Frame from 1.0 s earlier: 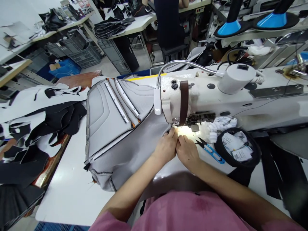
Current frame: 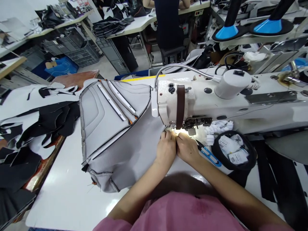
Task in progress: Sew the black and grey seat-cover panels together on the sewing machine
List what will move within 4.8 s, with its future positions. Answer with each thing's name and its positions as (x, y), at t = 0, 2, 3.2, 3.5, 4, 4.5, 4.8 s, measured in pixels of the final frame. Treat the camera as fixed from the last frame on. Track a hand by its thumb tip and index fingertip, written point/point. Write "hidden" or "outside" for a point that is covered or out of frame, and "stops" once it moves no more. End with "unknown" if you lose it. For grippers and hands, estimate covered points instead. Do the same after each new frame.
grey padded seat cover: (120, 130) outside (112, 179) (112, 174) (114, 170) (118, 166) (117, 166)
left hand: (172, 140)/(174, 136) (100, 155)/(101, 152) (158, 137)/(152, 136) (164, 131)/(161, 126) (164, 130)/(164, 125) (167, 123)/(168, 121) (167, 124)/(168, 122)
right hand: (178, 142)/(177, 143) (162, 153)/(155, 145) (159, 164)/(147, 158) (169, 148)/(161, 146) (169, 152)/(163, 150) (171, 147)/(167, 148) (172, 149)/(168, 150)

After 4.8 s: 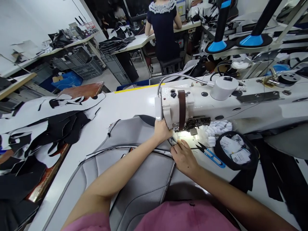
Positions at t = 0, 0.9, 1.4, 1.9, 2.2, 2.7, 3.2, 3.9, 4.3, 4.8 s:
small white fabric tab: hidden hidden hidden (227, 141) (184, 145) (182, 143) (179, 140) hidden hidden hidden
left hand: (169, 127)/(170, 126) (172, 148)/(173, 145) (173, 146)/(173, 146) (172, 146)/(175, 147) (172, 146)/(176, 146) (172, 145)/(177, 144) (171, 145)/(177, 146) (174, 147)/(174, 148) (175, 150)/(183, 142) (174, 142)/(175, 142)
right hand: (175, 151)/(171, 153) (176, 154)/(172, 155) (207, 144)/(202, 145) (220, 137)/(217, 131) (184, 141)/(188, 143) (185, 145)/(182, 139) (181, 140)/(178, 135) (179, 141)/(181, 146) (180, 155)/(176, 150) (181, 147)/(177, 145)

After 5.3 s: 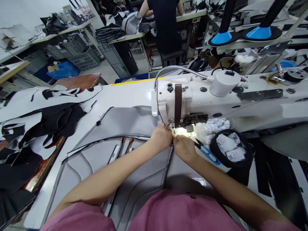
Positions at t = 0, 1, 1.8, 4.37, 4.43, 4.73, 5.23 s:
grey padded seat cover: (120, 160) (126, 162) (132, 124) (136, 192) (136, 192) (127, 174) (128, 171)
long grey strip with black edge: hidden hidden hidden (187, 226) (190, 221) (183, 196) (178, 191)
right hand: (176, 140)/(174, 139) (171, 146)/(169, 143) (252, 165)/(249, 163) (182, 204)/(181, 202) (186, 193)/(185, 192) (185, 166)/(180, 163) (182, 156)/(176, 149)

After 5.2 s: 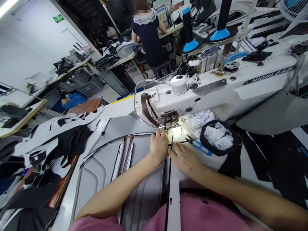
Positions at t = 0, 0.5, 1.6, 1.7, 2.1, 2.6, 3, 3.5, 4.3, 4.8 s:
grey padded seat cover: (124, 172) (125, 173) (124, 164) (125, 164) (123, 169) (116, 176) (126, 168) (132, 158) (136, 146) (136, 141)
long grey strip with black edge: (174, 186) (167, 185) (167, 180) (168, 178) (172, 190) (167, 200) (168, 195) (170, 190) (173, 194) (172, 190)
left hand: (166, 142)/(165, 137) (161, 139)/(163, 140) (162, 139)/(166, 138) (163, 137)/(166, 136) (159, 159)/(163, 141) (153, 164)/(163, 152) (160, 164)/(168, 149) (164, 149)/(167, 139) (168, 150)/(171, 140) (173, 152)/(169, 138)
right hand: (175, 154)/(169, 148) (167, 155)/(160, 145) (168, 154)/(162, 145) (169, 152)/(162, 145) (171, 184)/(165, 182) (149, 184)/(151, 193) (166, 176)/(160, 165) (169, 169)/(165, 160) (169, 174)/(166, 167) (170, 170)/(166, 164)

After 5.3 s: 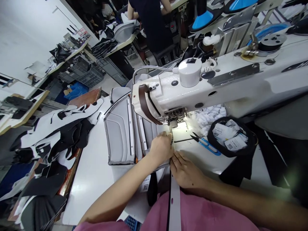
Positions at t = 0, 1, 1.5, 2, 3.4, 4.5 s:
grey padded seat cover: (137, 133) (134, 121) (126, 116) hidden (125, 133) (126, 128)
left hand: (168, 146)/(170, 141) (149, 142)/(151, 133) (144, 137)/(152, 137) unknown
right hand: (174, 169)/(168, 159) (160, 173)/(151, 155) unknown

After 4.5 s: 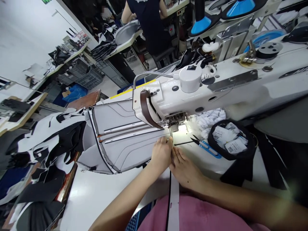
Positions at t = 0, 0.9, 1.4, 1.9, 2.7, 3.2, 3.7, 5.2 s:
grey padded seat cover: (126, 132) (119, 122) (112, 121) (116, 127) (120, 143) (119, 150) (124, 152) (131, 148)
long grey strip with black edge: (174, 187) (174, 182) (167, 191) (172, 194) (175, 187) (172, 189) (171, 195) (172, 174)
left hand: (167, 148)/(171, 138) (159, 142)/(164, 135) (119, 145)/(131, 136) (139, 148)/(155, 139) (165, 137)/(167, 136) (166, 145)/(167, 137) (167, 149)/(170, 137) (170, 147)/(173, 138)
right hand: (171, 167)/(167, 155) (173, 157)/(164, 150) unknown

